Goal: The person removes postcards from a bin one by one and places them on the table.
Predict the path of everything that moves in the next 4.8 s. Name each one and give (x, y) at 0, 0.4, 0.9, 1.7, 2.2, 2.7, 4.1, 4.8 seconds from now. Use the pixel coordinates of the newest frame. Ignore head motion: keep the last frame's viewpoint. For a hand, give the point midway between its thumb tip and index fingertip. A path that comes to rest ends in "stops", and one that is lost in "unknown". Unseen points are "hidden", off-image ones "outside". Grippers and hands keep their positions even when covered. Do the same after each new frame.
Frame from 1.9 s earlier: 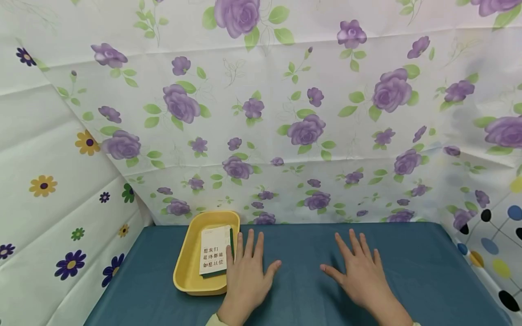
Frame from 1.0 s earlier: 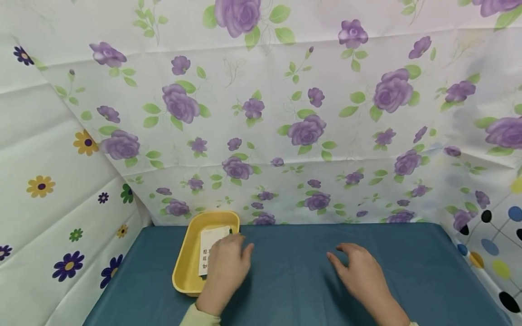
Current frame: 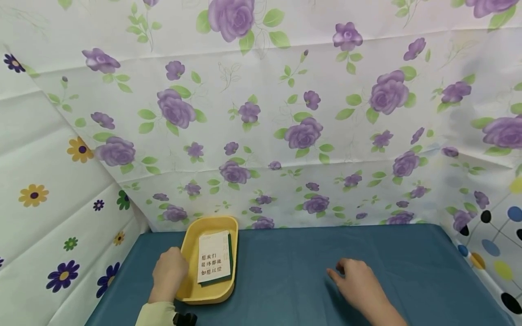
yellow plastic bin: (208, 260) (216, 260) (243, 259) (261, 259) (261, 259) (262, 258) (262, 259) hidden
white postcard with three lines of red text: (214, 256) (223, 257) (248, 255) (263, 255) (263, 255) (264, 254) (256, 261) (256, 245)
dark green postcard with white text: (217, 259) (226, 260) (252, 258) hidden hidden hidden hidden hidden
left hand: (179, 258) (188, 259) (215, 257) (233, 255) stops
right hand: (325, 272) (322, 274) (317, 269) (274, 247) (259, 260) (259, 265) (266, 261) (264, 253)

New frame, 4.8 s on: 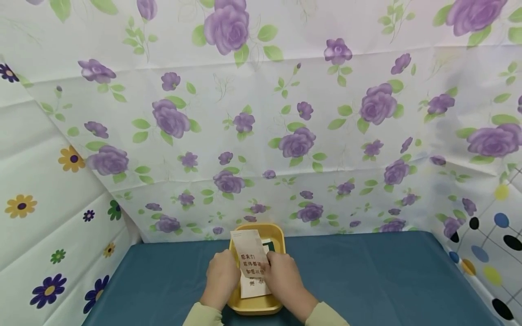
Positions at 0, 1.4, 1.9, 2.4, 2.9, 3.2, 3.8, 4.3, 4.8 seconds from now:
white postcard with three lines of red text: (250, 254) (301, 232) (310, 244) (310, 257) (309, 264) stops
right hand: (259, 262) (303, 240) (313, 251) (316, 265) (317, 271) (317, 273) (317, 273) (316, 272) (315, 266)

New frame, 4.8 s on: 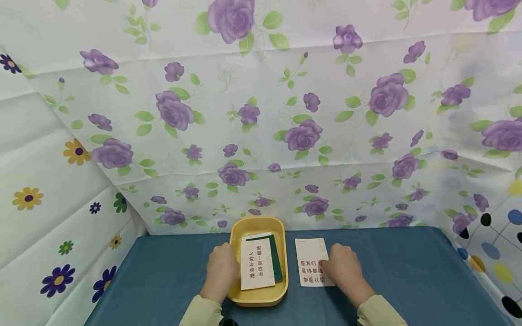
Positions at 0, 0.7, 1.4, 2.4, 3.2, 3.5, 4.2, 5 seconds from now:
white postcard with two lines of red text: (257, 264) (257, 264) (257, 264) (253, 267) (253, 267) (255, 265) (272, 244) (316, 240)
right hand: (320, 261) (272, 239) (253, 262) (255, 261) (255, 257) (257, 256) (276, 238) (317, 234)

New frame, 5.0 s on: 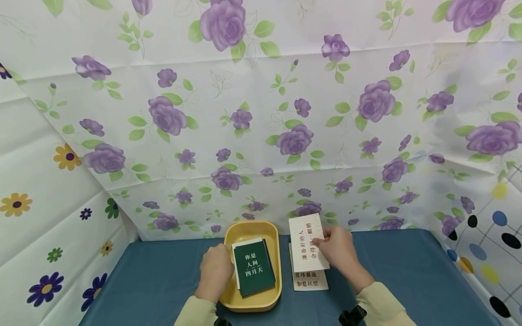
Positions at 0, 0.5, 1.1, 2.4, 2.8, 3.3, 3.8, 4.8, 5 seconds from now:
white postcard with two lines of red text: (308, 243) (321, 255) (318, 262) (317, 266) stops
right hand: (310, 238) (325, 251) (323, 256) (320, 262) (320, 263) (320, 262) (322, 257) (256, 248) (253, 254)

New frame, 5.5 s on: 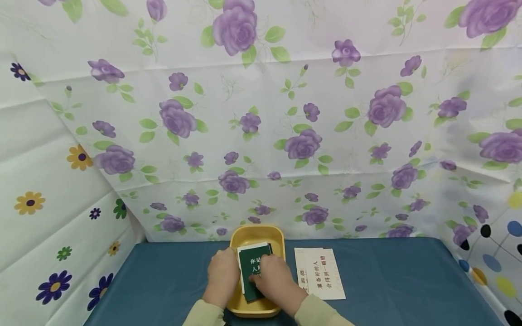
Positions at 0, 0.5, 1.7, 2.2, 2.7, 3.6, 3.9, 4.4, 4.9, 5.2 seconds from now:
dark green postcard with white text: (259, 273) (258, 272) (255, 274) (253, 275) (250, 276) (253, 276) (253, 277) (252, 274) (256, 261) (274, 245)
right hand: (254, 270) (251, 275) (256, 275) (256, 271) (256, 269) (258, 272) (257, 273) (258, 271) (263, 258) (281, 245)

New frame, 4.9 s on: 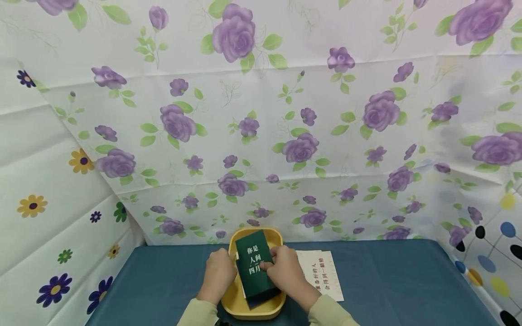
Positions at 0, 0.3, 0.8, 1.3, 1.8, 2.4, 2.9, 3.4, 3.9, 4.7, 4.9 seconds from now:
dark green postcard with white text: (255, 264) (272, 247) (300, 237) (330, 242) (333, 265) (333, 275) stops
right hand: (262, 260) (280, 247) (304, 237) (333, 243) (339, 264) (337, 273) (336, 277) (335, 276) (336, 274) (301, 249) (289, 247)

